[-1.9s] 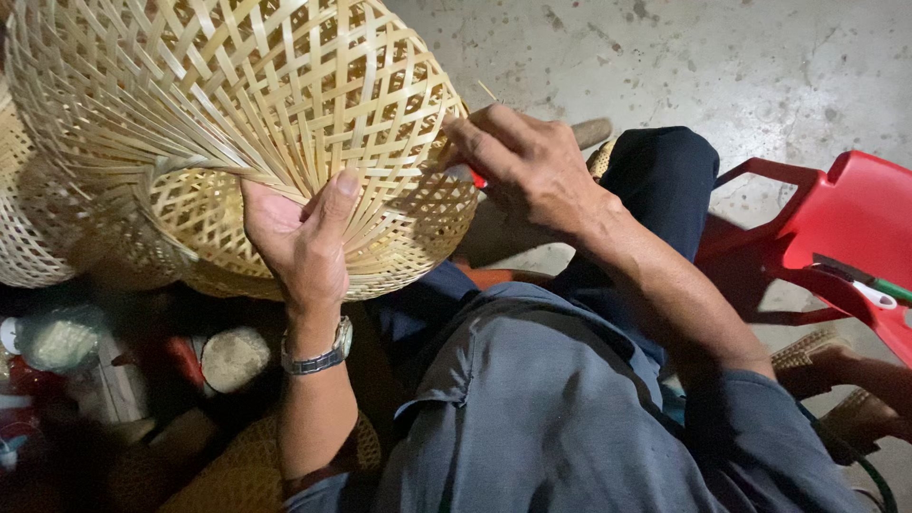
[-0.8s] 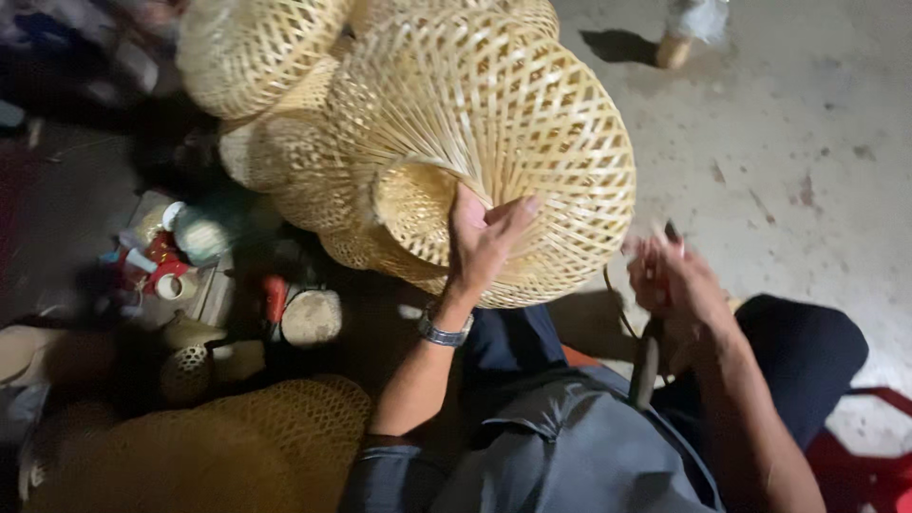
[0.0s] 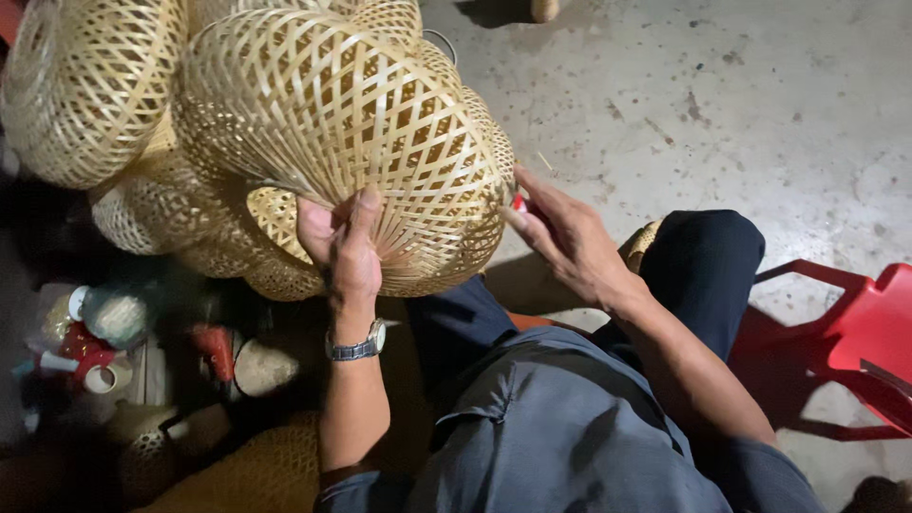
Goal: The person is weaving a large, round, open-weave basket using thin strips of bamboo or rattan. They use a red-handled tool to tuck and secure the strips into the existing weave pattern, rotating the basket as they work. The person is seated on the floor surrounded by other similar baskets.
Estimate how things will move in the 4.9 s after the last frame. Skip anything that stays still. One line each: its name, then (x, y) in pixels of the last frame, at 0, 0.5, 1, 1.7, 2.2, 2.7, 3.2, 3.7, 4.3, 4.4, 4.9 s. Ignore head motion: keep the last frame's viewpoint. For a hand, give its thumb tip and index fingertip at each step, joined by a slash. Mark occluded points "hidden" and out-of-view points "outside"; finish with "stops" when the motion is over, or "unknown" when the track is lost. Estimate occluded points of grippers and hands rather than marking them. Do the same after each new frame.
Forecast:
round woven bamboo basket: (339, 150) (314, 137) (322, 158) (341, 164) (353, 160) (347, 153) (369, 161) (354, 149) (341, 142) (342, 140) (324, 130)
red-handled knife tool: (539, 221) (529, 214) (555, 199) (555, 208) (557, 220) (555, 221) (561, 207) (582, 199) (560, 200) (558, 200) (558, 216)
left hand: (374, 191)/(321, 141) (386, 196)/(330, 152) (395, 194)/(337, 150) (418, 202)/(384, 141) (412, 204)/(382, 144) (420, 214)/(389, 149) (415, 229)/(391, 159) (415, 221)/(385, 152) (423, 228)/(393, 161) (423, 228)/(395, 161) (438, 233)/(410, 174)
right hand: (518, 218)/(518, 168) (495, 216)/(509, 138) (522, 193)/(528, 137) (505, 216)/(510, 179) (509, 218)/(519, 181) (500, 219)/(510, 182) (509, 243)/(502, 179) (512, 220)/(528, 175) (500, 224)/(514, 180) stops

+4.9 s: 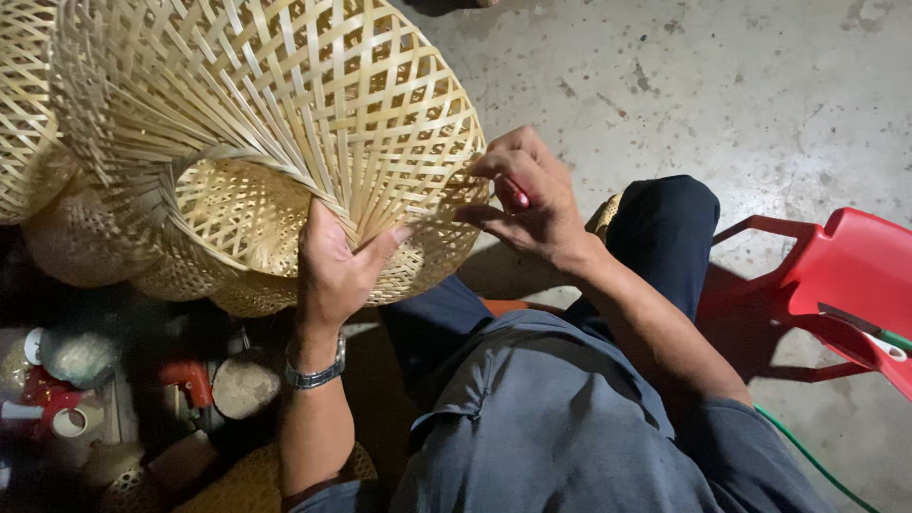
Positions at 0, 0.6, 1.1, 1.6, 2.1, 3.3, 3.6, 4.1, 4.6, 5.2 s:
round woven bamboo basket: (271, 131) (268, 134) (278, 135) (328, 175) (293, 136) (294, 169) (295, 160) (288, 158) (286, 138) (280, 153)
red-handled knife tool: (522, 200) (537, 186) (534, 190) (518, 229) (519, 223) (533, 202) (532, 199) (524, 199) (513, 161) (515, 204)
left hand: (403, 228)/(367, 170) (400, 234)/(365, 167) (404, 241)/(371, 177) (354, 181)/(331, 179) (366, 188)/(328, 142) (333, 148)/(317, 111) (350, 156)/(328, 117) (348, 170)/(326, 173) (368, 185)/(321, 127) (316, 167)/(297, 148)
right hand: (460, 215)/(477, 169) (485, 187)/(473, 147) (484, 180)/(478, 150) (472, 218)/(477, 158) (461, 221)/(472, 164) (492, 202)/(496, 153) (475, 215)/(495, 108) (469, 207)/(476, 145) (458, 183)/(443, 127) (458, 201)/(460, 143)

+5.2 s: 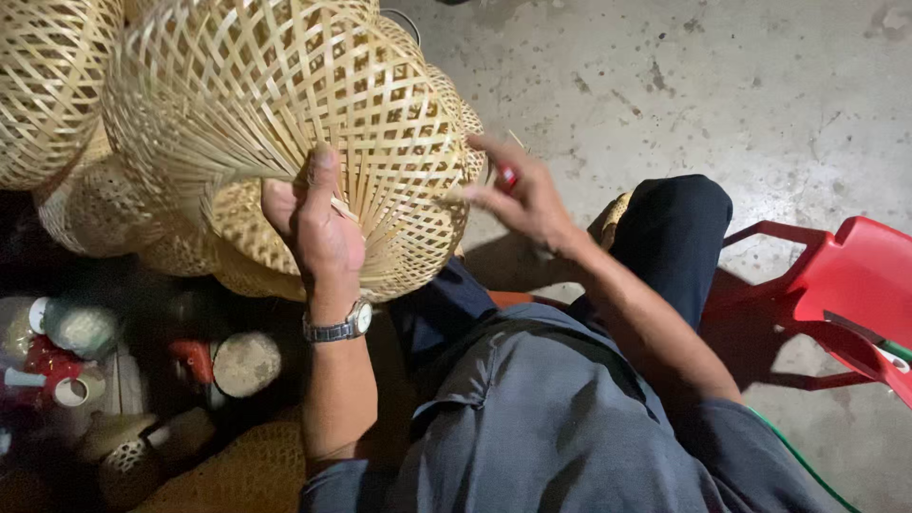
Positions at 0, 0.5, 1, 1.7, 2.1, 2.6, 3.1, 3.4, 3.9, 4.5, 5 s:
round woven bamboo basket: (288, 143) (290, 126) (290, 124) (363, 109) (339, 193) (314, 153) (346, 156) (344, 145) (339, 140) (286, 97) (279, 85)
red-handled knife tool: (522, 202) (518, 158) (522, 162) (549, 209) (559, 241) (538, 217) (528, 201) (532, 197) (540, 203) (534, 207) (541, 211)
left hand: (325, 158)/(306, 138) (334, 171)/(299, 124) (341, 170)/(308, 127) (452, 188)/(423, 196) (378, 176)/(364, 142) (352, 142)/(350, 115) (354, 145)/(344, 118) (359, 141)/(347, 112) (367, 147)/(340, 104) (396, 167)/(332, 104) (405, 170)/(346, 107)
right hand: (465, 197)/(469, 139) (458, 182)/(468, 131) (458, 191)/(463, 141) (524, 180)/(521, 150) (521, 211)/(529, 215) (511, 185)/(499, 159) (484, 197)/(488, 159) (493, 189)/(493, 161) (494, 205)/(492, 166) (493, 167)/(481, 141) (510, 170)/(496, 143)

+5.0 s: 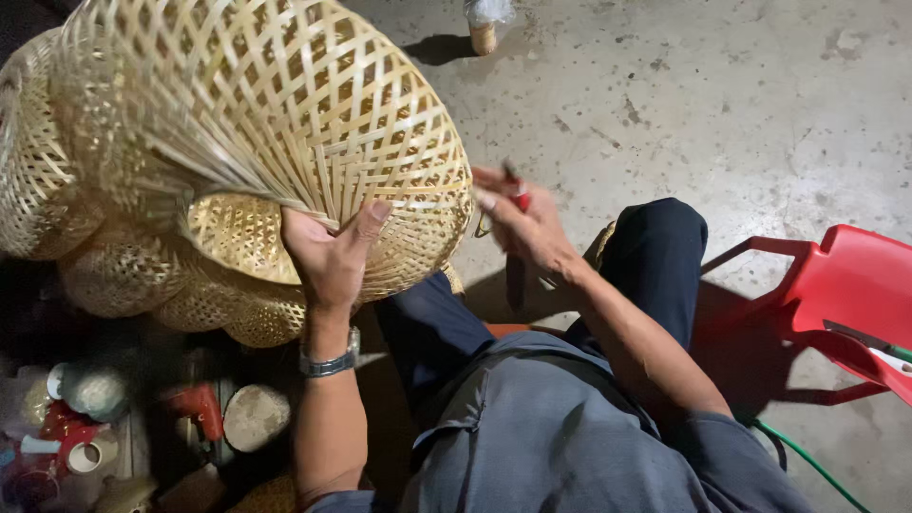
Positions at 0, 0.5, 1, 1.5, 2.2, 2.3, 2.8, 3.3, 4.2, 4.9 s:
round woven bamboo basket: (264, 135) (331, 171) (327, 173) (314, 154) (307, 154) (304, 151) (309, 153) (319, 160) (336, 185) (354, 190)
red-handled knife tool: (516, 232) (528, 199) (525, 199) (555, 186) (518, 213) (512, 211) (508, 235) (514, 235) (526, 220) (536, 230)
left hand: (381, 202)/(327, 150) (382, 203)/(362, 147) (392, 203)/(376, 139) (385, 207)/(358, 146) (338, 161)/(308, 126) (348, 163)/(307, 122) (324, 166)/(328, 175) (371, 180)/(346, 150) (431, 232)/(415, 194) (415, 226)/(405, 254)
right hand: (482, 197)/(470, 173) (478, 224)/(449, 186) (478, 230)/(472, 198) (504, 191)/(502, 131) (478, 177)/(480, 142) (468, 183)/(479, 139) (461, 215)/(463, 177) (469, 222)/(471, 195) (479, 225)/(482, 153) (498, 236)/(493, 187)

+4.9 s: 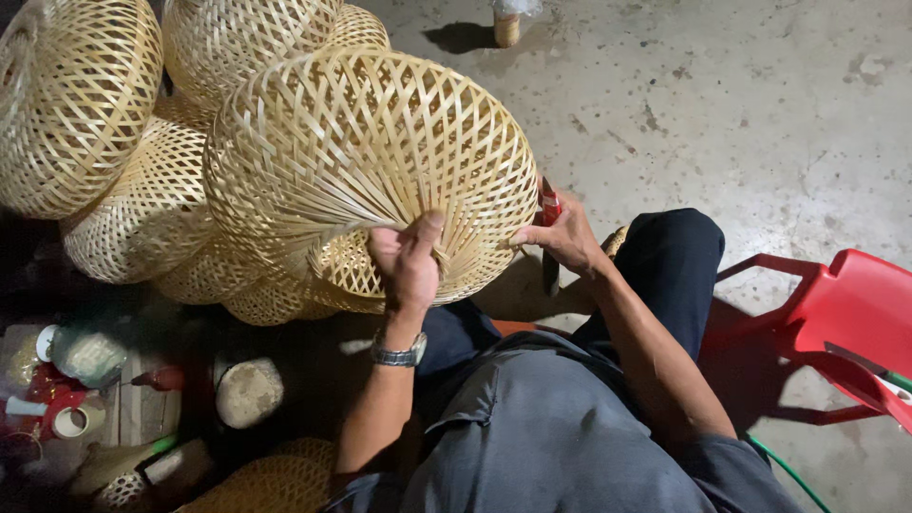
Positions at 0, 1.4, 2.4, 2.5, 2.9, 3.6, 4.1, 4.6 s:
round woven bamboo basket: (370, 178) (310, 149) (326, 161) (330, 164) (344, 166) (365, 169) (436, 117) (494, 111)
red-handled knife tool: (550, 232) (523, 226) (550, 202) (545, 199) (532, 222) (552, 265) (550, 293) (545, 306)
left hand: (431, 219)/(418, 247) (348, 167)/(345, 181) (416, 214)/(410, 185) (427, 224)/(425, 197) (445, 247)/(446, 222) (432, 173)/(409, 158) (508, 181)/(497, 156) (525, 269)/(517, 254)
right hand: (511, 236)/(509, 185) (483, 218)/(505, 150) (493, 190)/(512, 113) (493, 198)/(503, 122) (488, 215)/(487, 169) (520, 234)/(514, 199) (545, 234)/(514, 248) (574, 205)/(526, 206)

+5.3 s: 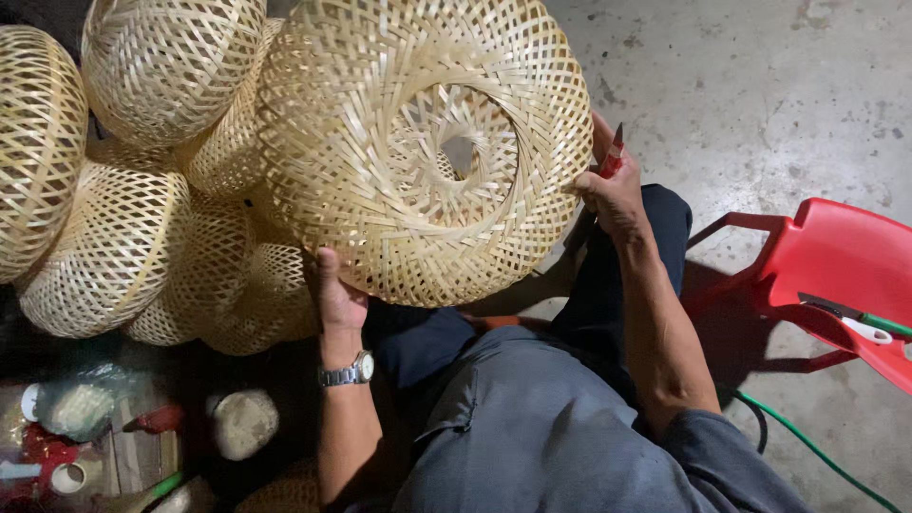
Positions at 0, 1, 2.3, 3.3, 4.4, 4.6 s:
round woven bamboo basket: (423, 143) (370, 190) (338, 175) (358, 188) (418, 143) (414, 149)
red-handled knife tool: (598, 188) (531, 224) (538, 209) (524, 197) (549, 261) (547, 245)
left hand: (319, 253)/(317, 218) (277, 289)/(282, 266) (401, 260)/(337, 245) (397, 267)/(340, 244) (312, 168)/(328, 165) (308, 163)/(322, 160)
right hand: (582, 164)/(581, 113) (492, 209)/(489, 181) (496, 202)/(495, 166) (487, 205)/(479, 180) (524, 225)/(513, 226) (517, 210)/(516, 219)

